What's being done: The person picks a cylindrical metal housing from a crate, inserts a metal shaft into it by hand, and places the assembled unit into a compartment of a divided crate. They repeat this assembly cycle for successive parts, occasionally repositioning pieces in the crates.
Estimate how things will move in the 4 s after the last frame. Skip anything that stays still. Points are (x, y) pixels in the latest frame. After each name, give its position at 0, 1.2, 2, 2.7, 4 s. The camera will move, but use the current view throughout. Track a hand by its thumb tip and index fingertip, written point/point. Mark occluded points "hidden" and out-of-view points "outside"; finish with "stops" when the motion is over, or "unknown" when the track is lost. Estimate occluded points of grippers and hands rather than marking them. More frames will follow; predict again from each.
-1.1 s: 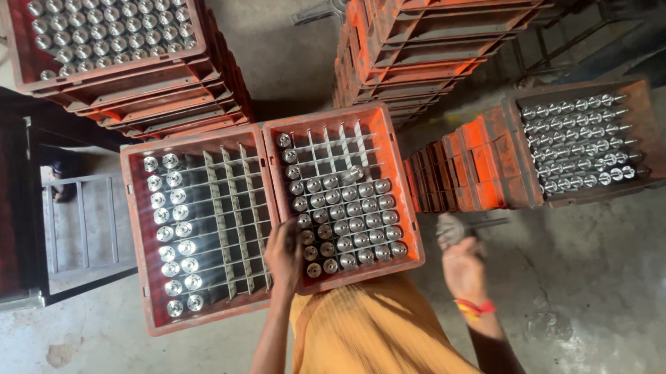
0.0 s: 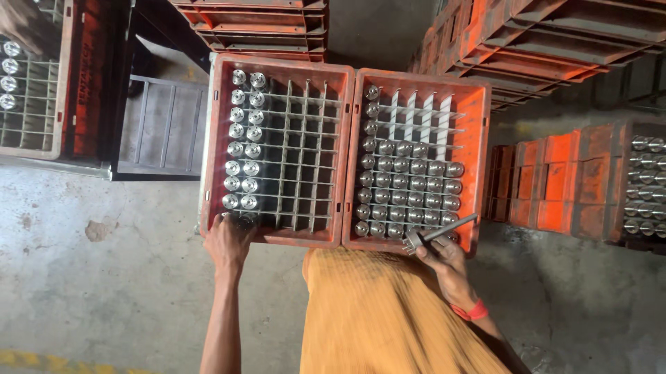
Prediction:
metal shaft with gear head: (432, 235) (459, 224) (418, 215) (409, 209) (407, 209)
cylindrical metal housing: (248, 217) (403, 225) (350, 221) (340, 214) (338, 214)
left hand: (251, 224)/(235, 223) (408, 237)/(396, 211) (345, 205)/(335, 187) (336, 211)/(336, 199) (333, 210)/(333, 199)
right hand: (419, 250)/(419, 234) (437, 238)/(442, 223) (411, 224)/(423, 210) (399, 222)/(418, 206) (401, 220)/(416, 208)

